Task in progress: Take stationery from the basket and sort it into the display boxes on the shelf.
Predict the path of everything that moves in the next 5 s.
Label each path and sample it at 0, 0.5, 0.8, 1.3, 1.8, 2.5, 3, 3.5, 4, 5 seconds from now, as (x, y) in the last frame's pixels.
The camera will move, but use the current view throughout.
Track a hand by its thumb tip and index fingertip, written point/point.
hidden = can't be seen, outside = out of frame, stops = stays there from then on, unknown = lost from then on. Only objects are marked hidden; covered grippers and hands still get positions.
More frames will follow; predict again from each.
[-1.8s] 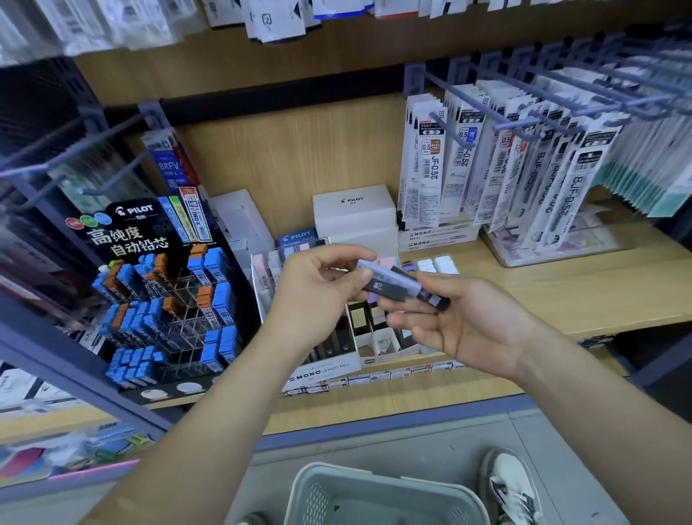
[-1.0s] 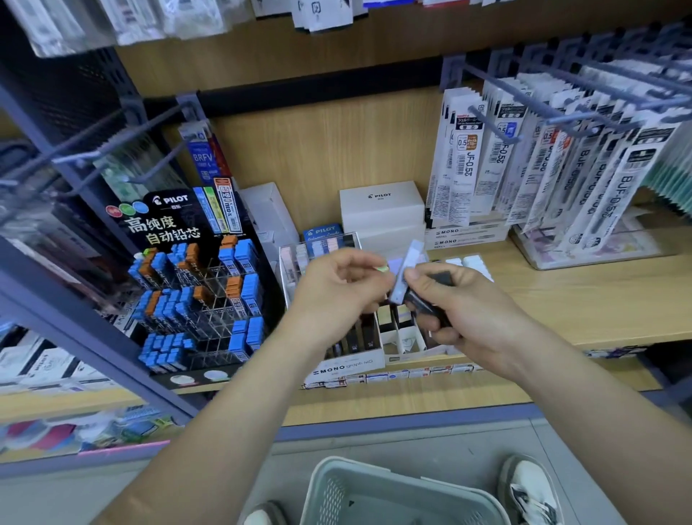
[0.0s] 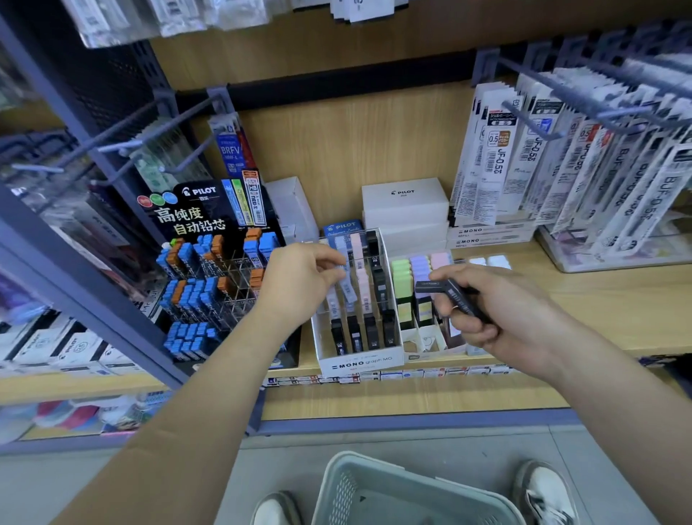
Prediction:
dark gray lead case: (430, 287) (437, 294) (429, 296) (406, 283) (386, 289) (291, 319) (311, 331) (321, 344) (314, 349) (314, 349)
black lead case: (467, 302) (474, 310) (464, 315) (459, 300) (430, 303) (420, 320) (419, 320) (417, 321) (396, 330) (354, 319)
left hand: (341, 268)/(343, 258) (351, 278)/(351, 273) (350, 258)/(357, 258) (378, 285)/(384, 272) (381, 298)/(393, 271) (302, 297)/(301, 286) (313, 311)/(315, 301) (322, 332)/(322, 335) (344, 304)/(355, 309) (338, 296)/(339, 284)
right hand: (449, 282)/(431, 278) (453, 286)/(441, 290) (444, 291)/(430, 288) (439, 265)/(429, 286) (399, 272)/(395, 288) (394, 295)/(378, 303) (392, 295)/(375, 304) (392, 299)/(374, 309) (372, 327)/(354, 317) (357, 316)/(355, 306)

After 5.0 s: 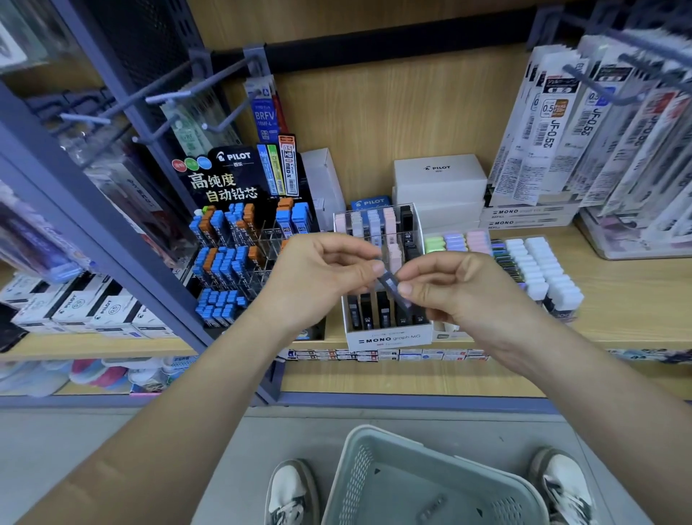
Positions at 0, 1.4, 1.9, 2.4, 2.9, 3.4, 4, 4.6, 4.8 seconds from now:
black lead case: (394, 290) (353, 314) (356, 324) stops
translucent gray lead case: (431, 508) (431, 508) (431, 508) (431, 508) hidden hidden outside (448, 510) hidden
left hand: (377, 267)/(378, 254) (354, 298)/(356, 286) (355, 315)/(360, 324) (382, 506)/(395, 510) outside outside (428, 519)/(425, 513) outside/(426, 524) outside
right hand: (395, 288)/(394, 278) (458, 286)/(450, 291) (473, 367)/(473, 379) (458, 509)/(443, 507) outside outside outside/(415, 520) (435, 512)/(430, 514) outside

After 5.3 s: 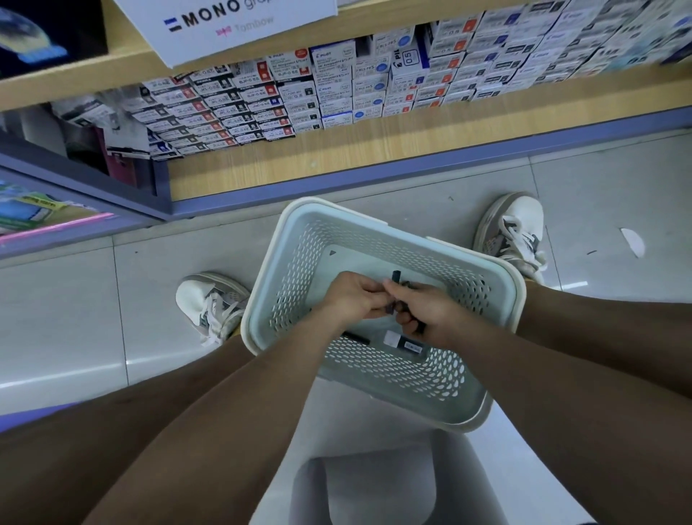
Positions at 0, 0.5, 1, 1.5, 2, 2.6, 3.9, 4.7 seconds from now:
white-capped black lead box: (403, 343) (411, 306) (383, 289) (397, 283) (349, 220) hidden hidden hidden
black lead case: (356, 338) (354, 334) (353, 330) (344, 301) (322, 234) hidden outside outside
black lead case: (394, 290) (426, 276) (397, 279) (409, 281) (375, 224) hidden hidden hidden
glossy dark lead case: (414, 314) (436, 289) (407, 277) (418, 295) (400, 232) hidden hidden outside
left hand: (391, 297)/(391, 300) (398, 310)/(397, 303) (362, 319)/(338, 301) (393, 298)/(375, 279) (364, 259)/(335, 180) unknown
right hand: (381, 283)/(392, 296) (407, 285)/(415, 289) (380, 288)/(391, 298) (390, 289)/(389, 289) (342, 239)/(345, 243) unknown

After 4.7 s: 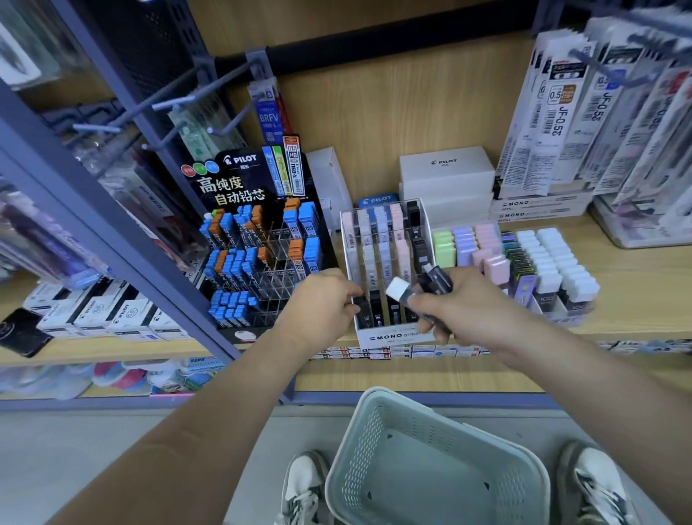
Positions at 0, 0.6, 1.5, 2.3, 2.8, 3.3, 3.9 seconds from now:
white-capped black lead box: (407, 296) (370, 298) (372, 316) (387, 295) (389, 283) (519, 262) (557, 295)
black lead case: (428, 284) hidden hidden (415, 280) (420, 273) (634, 213) (669, 220)
glossy dark lead case: (441, 283) (384, 306) (376, 328) (434, 280) (438, 272) (670, 220) outside
left hand: (360, 301)/(364, 286) (359, 301)/(362, 294) (357, 303)/(362, 283) (380, 266)/(384, 268) (379, 254)/(384, 258) (494, 248)/(509, 237) (550, 294)/(550, 286)
right hand: (409, 297)/(414, 301) (372, 308)/(382, 304) (367, 326)/(375, 318) (394, 299)/(398, 293) (397, 287)/(392, 286) (609, 205)/(596, 204) (651, 222)/(631, 223)

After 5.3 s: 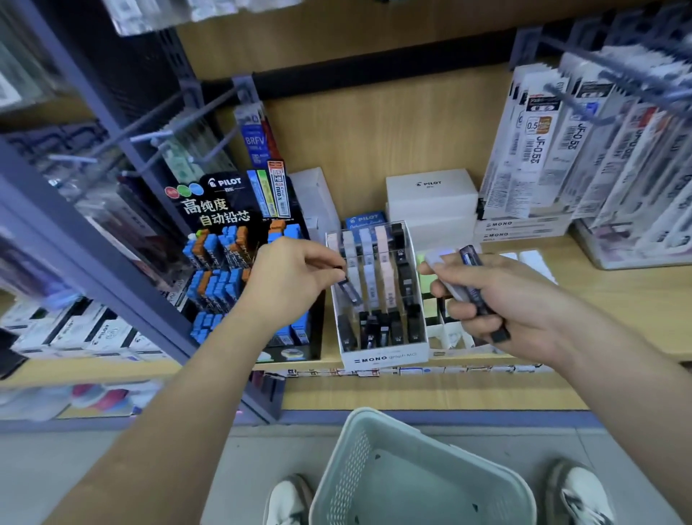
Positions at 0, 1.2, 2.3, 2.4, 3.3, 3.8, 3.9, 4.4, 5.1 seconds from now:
translucent gray lead case: (449, 281) (426, 291) (437, 281) (454, 284) (437, 293) (432, 300) (424, 315) (409, 328) (402, 312)
black lead case: (349, 291) (370, 330) (360, 337) (360, 337) (362, 334) (361, 335) (362, 336) (361, 339) (363, 332)
glossy dark lead case: (479, 287) (453, 293) (462, 294) (473, 297) (464, 304) (460, 310) (447, 317) (434, 332) (448, 315)
left hand: (342, 270)/(346, 263) (380, 322)/(380, 310) (368, 307)/(369, 297) (369, 314)/(370, 306) (360, 321)/(362, 315) (359, 325)/(360, 319) (357, 327)/(360, 322) (362, 331)/(364, 325) (352, 316)/(361, 311)
right hand: (429, 272)/(418, 276) (403, 302)/(422, 295) (413, 279)/(411, 282) (429, 274)/(423, 275) (415, 292)/(411, 300) (411, 302)/(410, 308) (400, 316)/(404, 319) (392, 318)/(384, 323) (403, 319)/(407, 316)

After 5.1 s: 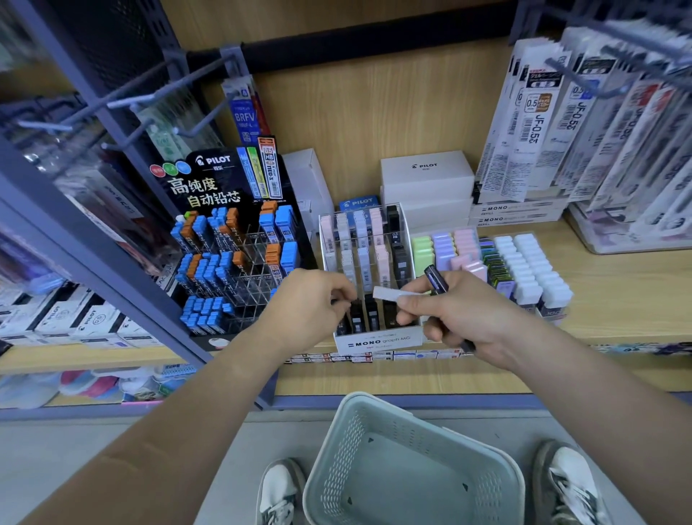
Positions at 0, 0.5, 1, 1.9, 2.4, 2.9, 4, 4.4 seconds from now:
translucent gray lead case: (397, 294) (372, 273) (323, 255) (391, 306) (438, 232) hidden (471, 217) (453, 236)
glossy dark lead case: (443, 298) (445, 288) (438, 273) (378, 274) (386, 242) (393, 222) (381, 207) (396, 305)
dark gray lead case: hidden hidden hidden (448, 342) (473, 291) (459, 249) (499, 249) (484, 271)
left hand: (346, 299)/(355, 294) (357, 280)/(362, 265) (309, 225)/(308, 228) (381, 279)/(380, 266) (362, 236)/(365, 233) (400, 230)/(409, 179) (403, 213)/(386, 209) (404, 279)/(394, 287)
right hand: (397, 302)/(402, 299) (396, 273)/(395, 275) (421, 277)/(410, 255) (371, 294)/(369, 308) (415, 246)/(432, 249) (426, 192)/(411, 204) (457, 207)/(448, 218) (438, 233)/(431, 243)

